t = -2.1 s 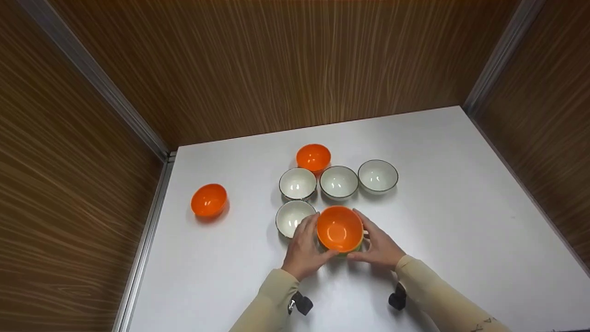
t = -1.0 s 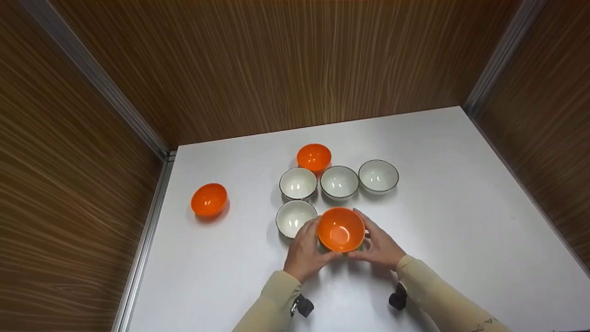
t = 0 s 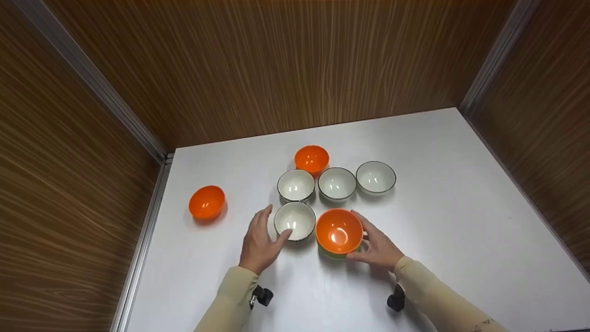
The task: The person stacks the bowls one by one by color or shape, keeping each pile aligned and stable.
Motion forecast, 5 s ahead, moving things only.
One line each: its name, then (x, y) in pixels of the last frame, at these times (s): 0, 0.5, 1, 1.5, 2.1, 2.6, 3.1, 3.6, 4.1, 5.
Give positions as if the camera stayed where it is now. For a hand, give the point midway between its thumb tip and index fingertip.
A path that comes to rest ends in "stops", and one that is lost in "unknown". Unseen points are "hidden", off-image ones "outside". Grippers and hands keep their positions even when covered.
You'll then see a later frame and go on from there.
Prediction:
orange bowl: (206, 203) (206, 203) (207, 201) (207, 202) (216, 209) (219, 212) (222, 216) (230, 212) (260, 206) (313, 216)
left hand: (286, 215) (230, 201) (215, 205) (222, 212) (224, 215) (227, 217) (228, 219) (235, 217) (260, 210) (312, 219)

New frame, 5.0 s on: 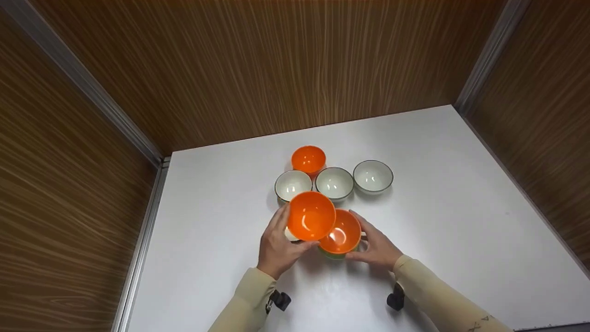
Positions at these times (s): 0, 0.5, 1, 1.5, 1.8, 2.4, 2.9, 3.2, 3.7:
orange bowl: (311, 217) (333, 225) (337, 229) stops
left hand: (309, 219) (330, 226) (335, 231) (335, 231) (335, 230) (334, 231) (333, 227) (312, 195) (293, 164)

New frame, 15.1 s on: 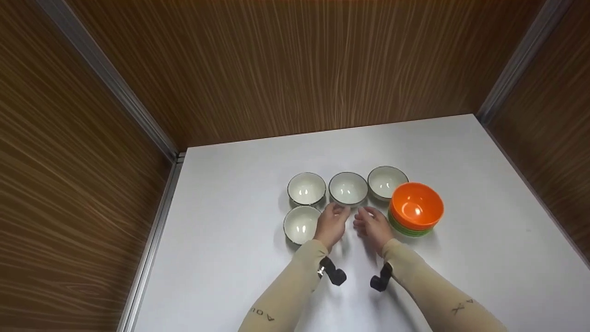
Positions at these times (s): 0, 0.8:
left hand: (348, 202) (330, 214)

